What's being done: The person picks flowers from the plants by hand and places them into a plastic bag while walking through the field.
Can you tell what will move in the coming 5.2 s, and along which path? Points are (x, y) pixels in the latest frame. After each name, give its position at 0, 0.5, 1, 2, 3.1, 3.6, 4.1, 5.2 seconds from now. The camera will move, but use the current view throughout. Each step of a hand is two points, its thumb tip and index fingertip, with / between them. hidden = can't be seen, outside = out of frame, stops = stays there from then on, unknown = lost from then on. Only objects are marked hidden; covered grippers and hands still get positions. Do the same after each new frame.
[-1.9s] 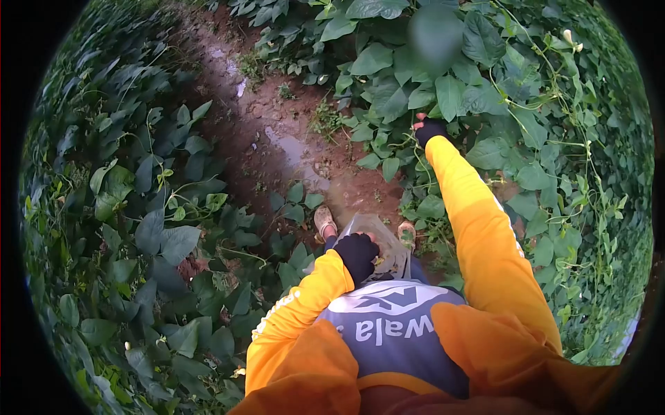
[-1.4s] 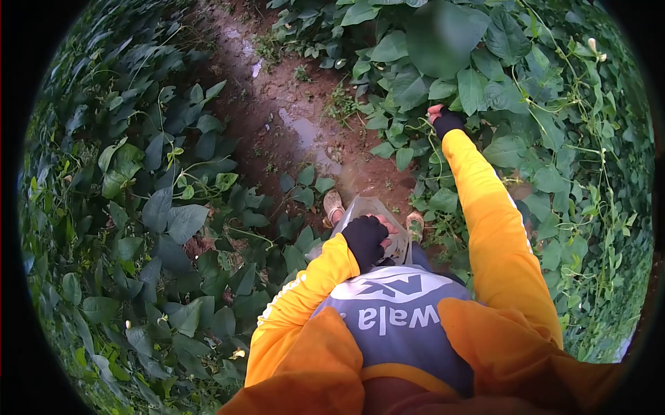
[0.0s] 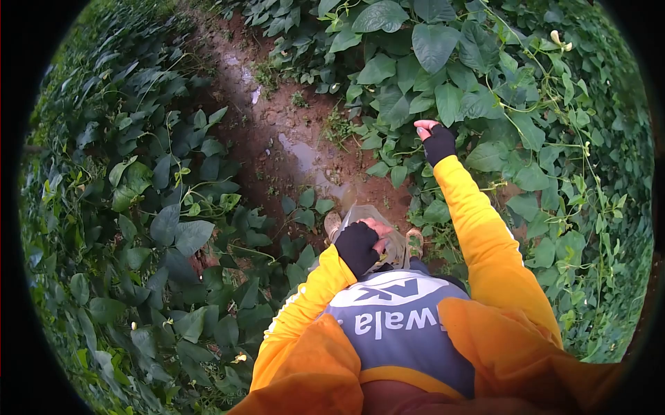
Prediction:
clear plastic bag of flowers: (369, 234) (366, 232) (278, 222) (258, 151) (268, 129) (268, 128) (275, 129) (277, 127)
left hand: (381, 242)/(387, 229) (338, 191)/(339, 172) (222, 139)/(219, 122) (216, 131)/(215, 119) (240, 111)/(240, 103) (245, 112)/(246, 105) (252, 114)/(253, 105) (257, 115)/(258, 106)
right hand: (419, 132)/(415, 126) (366, 254)/(376, 236) (377, 212)/(385, 189) outside outside outside outside outside

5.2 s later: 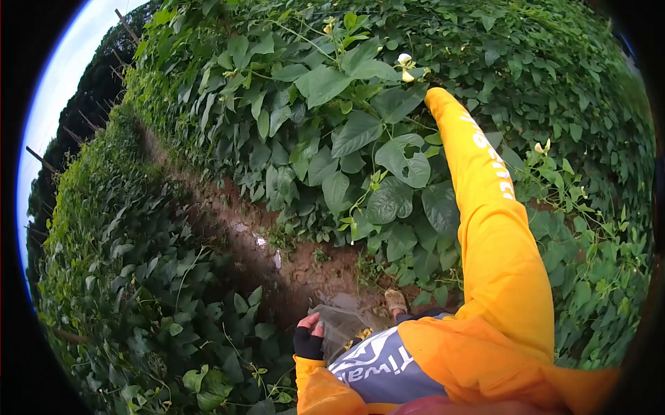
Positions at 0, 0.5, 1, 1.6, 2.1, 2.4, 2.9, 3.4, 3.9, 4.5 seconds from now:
clear plastic bag of flowers: (343, 329) (344, 329) (339, 333) (335, 300) (319, 290) (327, 276) (296, 271) (284, 269) (252, 287) (244, 259)
small pale yellow flower: (328, 26) (328, 26) (328, 26) (328, 26) (328, 26) (328, 26) (328, 26) (331, 35) (305, 65) (293, 79)
left hand: (321, 326)/(317, 316) (323, 326)/(320, 316) (304, 331)/(300, 322) (280, 287)/(274, 278) (223, 152)/(215, 139) (244, 73)/(217, 68) (233, 91)/(218, 73) (277, 279)/(284, 275) (264, 250)/(266, 241) (285, 89)/(285, 72)
right hand: (419, 100)/(423, 103) (418, 90)/(424, 91) (397, 214)/(395, 207) (351, 299)/(332, 292) (323, 246)/(313, 232) (325, 247)/(316, 233) (303, 119)/(306, 101) (324, 36)/(332, 32) (306, 65)/(312, 60) (303, 81)/(304, 75)

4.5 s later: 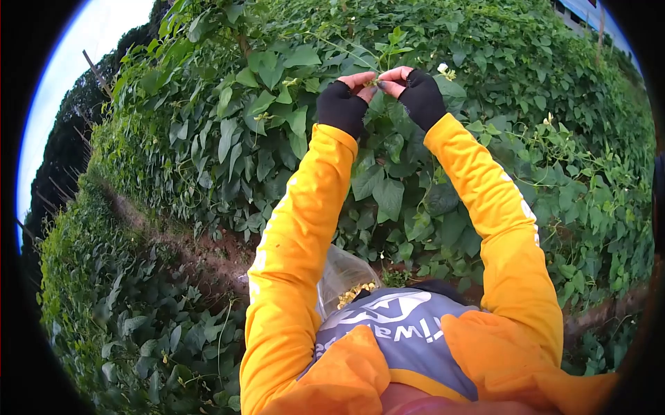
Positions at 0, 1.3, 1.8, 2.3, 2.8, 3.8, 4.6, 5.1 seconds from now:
clear plastic bag of flowers: (348, 280) (313, 250) (287, 235) (277, 234) (233, 250) (202, 260) (202, 260) (178, 242)
small pale yellow flower: (374, 82) (356, 101) hidden hidden hidden hidden hidden hidden
small pale yellow flower: hidden hidden hidden hidden hidden (168, 168) (182, 163) (177, 163)
left hand: (373, 90)/(369, 74) (357, 113)/(349, 87) (331, 157)/(334, 150) (281, 245)/(282, 239) (232, 254)/(234, 244) (178, 217)/(179, 212) (180, 165)/(183, 161) (178, 165)/(178, 160)
right hand: (384, 83)/(382, 79) (369, 102)/(367, 97) (377, 93)/(375, 80) (237, 166)/(230, 160) (176, 115)/(187, 93) (215, 244)/(214, 242) (237, 239)/(239, 237) (213, 219)/(215, 217)

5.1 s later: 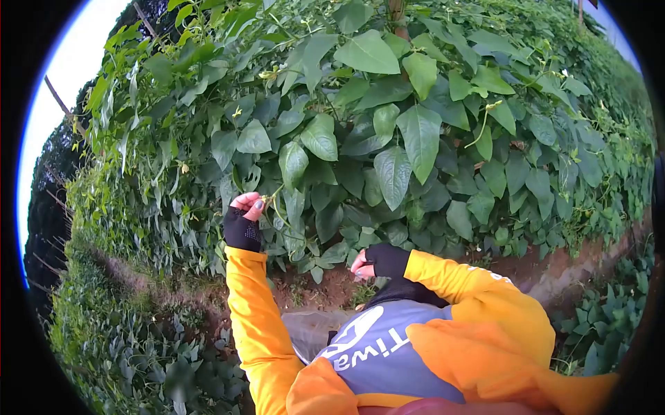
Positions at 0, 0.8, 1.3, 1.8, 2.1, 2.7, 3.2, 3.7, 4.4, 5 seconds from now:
clear plastic bag of flowers: (312, 332) (344, 333) (401, 328) (445, 265) (444, 251) (448, 242) (442, 242) (440, 244) (444, 243) (452, 244)
left hand: (258, 202)/(252, 194) (363, 335)/(363, 330) (406, 330)/(408, 321) (451, 68)/(451, 58) (433, 73)/(427, 65) (441, 69)/(435, 63) (442, 67)/(437, 62) (446, 67)/(441, 63) (444, 69)/(439, 69) (477, 86)/(467, 87)
right hand: (361, 272)/(357, 269) (476, 71)/(473, 66) (463, 61)/(464, 61) (464, 70)/(461, 69) (459, 67)/(457, 59) (457, 66)/(449, 61) (457, 66)/(450, 62) (456, 77)/(451, 70) (458, 68)/(454, 61) (466, 55)/(460, 49)

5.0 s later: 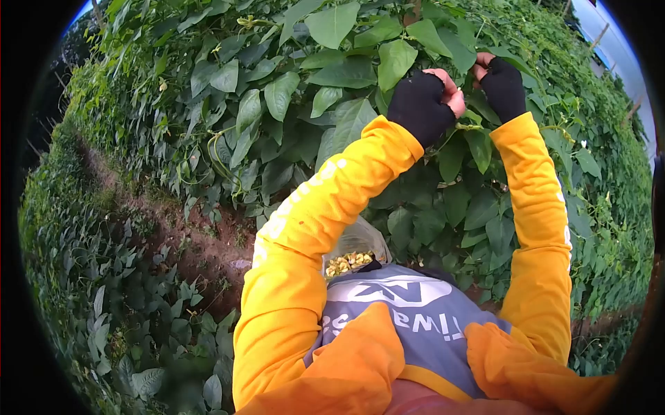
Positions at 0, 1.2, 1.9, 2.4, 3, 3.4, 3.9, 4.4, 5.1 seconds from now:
clear plastic bag of flowers: (355, 249) (264, 304) (223, 287) (225, 257) (201, 238) (196, 219) (198, 204) (178, 201) (172, 189)
left hand: (459, 99)/(449, 95) (270, 298)/(272, 291) (206, 262)/(205, 255) (191, 136)/(189, 142) (191, 142)/(194, 141) (193, 152)/(195, 153) (200, 213)/(202, 211) (191, 148)/(191, 138) (169, 199)/(171, 196)
right hand: (473, 67)/(470, 59) (437, 151)/(434, 142) (450, 160)/(451, 156) (218, 247)/(209, 243) (195, 146)/(190, 135) (199, 145)/(197, 140) (201, 142)/(202, 136) (200, 146)/(204, 143) (145, 130)/(146, 122)

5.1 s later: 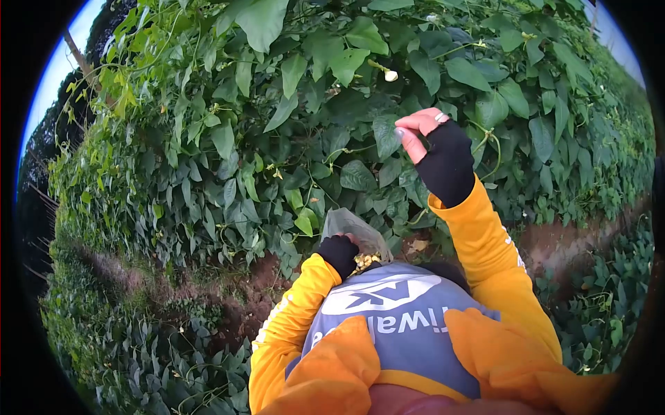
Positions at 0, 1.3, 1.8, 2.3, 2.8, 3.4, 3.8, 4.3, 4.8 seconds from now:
clear plastic bag of flowers: (354, 241) (319, 267) (298, 274) (275, 290) (261, 286) (293, 273) (288, 271) (280, 277) (255, 309)
left hand: (359, 254)/(353, 250) (286, 188)/(279, 181) (307, 288)/(304, 282) (285, 292)/(285, 286) (226, 187)/(223, 177) (227, 114)/(223, 109) (223, 116)/(220, 114) (209, 181)/(198, 162) (184, 282)/(180, 275)
right hand: (400, 142)/(402, 127) (360, 87)/(365, 69) (324, 204)/(326, 202) (308, 192)/(320, 187) (309, 195)/(302, 188) (320, 195)/(321, 192) (304, 272)/(306, 266) (310, 263)/(306, 255) (315, 260)/(313, 256)

